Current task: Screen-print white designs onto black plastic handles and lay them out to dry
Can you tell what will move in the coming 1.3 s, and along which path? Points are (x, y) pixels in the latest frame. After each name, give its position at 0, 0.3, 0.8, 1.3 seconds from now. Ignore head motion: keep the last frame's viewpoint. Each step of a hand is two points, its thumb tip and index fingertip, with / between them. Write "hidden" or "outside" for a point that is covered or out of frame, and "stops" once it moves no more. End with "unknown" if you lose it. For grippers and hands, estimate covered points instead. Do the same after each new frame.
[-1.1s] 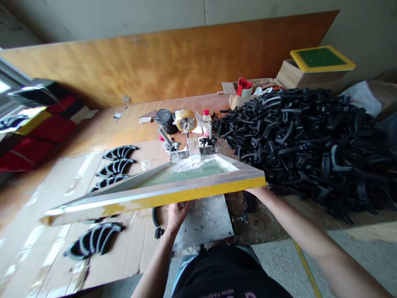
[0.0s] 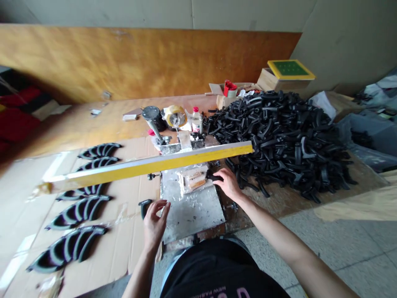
screen-printing frame with green mesh and yellow tape: (167, 159) (167, 159) (173, 160) (177, 166)
black plastic handle: (215, 176) (190, 179) (191, 179) (187, 184)
left hand: (169, 204)/(167, 205) (164, 204)/(163, 206) (125, 168)/(134, 160) (128, 173)/(137, 167)
right hand: (214, 181)/(213, 177) (192, 183)/(190, 182) (194, 174)/(196, 166) (187, 185)/(185, 178)

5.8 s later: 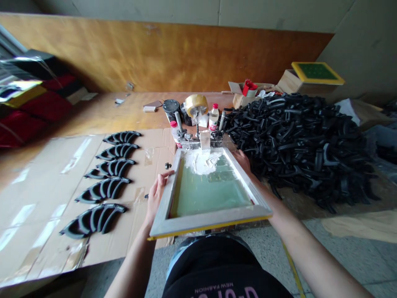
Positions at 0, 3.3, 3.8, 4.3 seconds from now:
screen-printing frame with green mesh and yellow tape: (208, 186) (204, 149) (208, 190) (209, 152)
left hand: (164, 175)/(173, 173) (157, 152)/(168, 157) (168, 182)/(176, 182) (160, 152)/(166, 150)

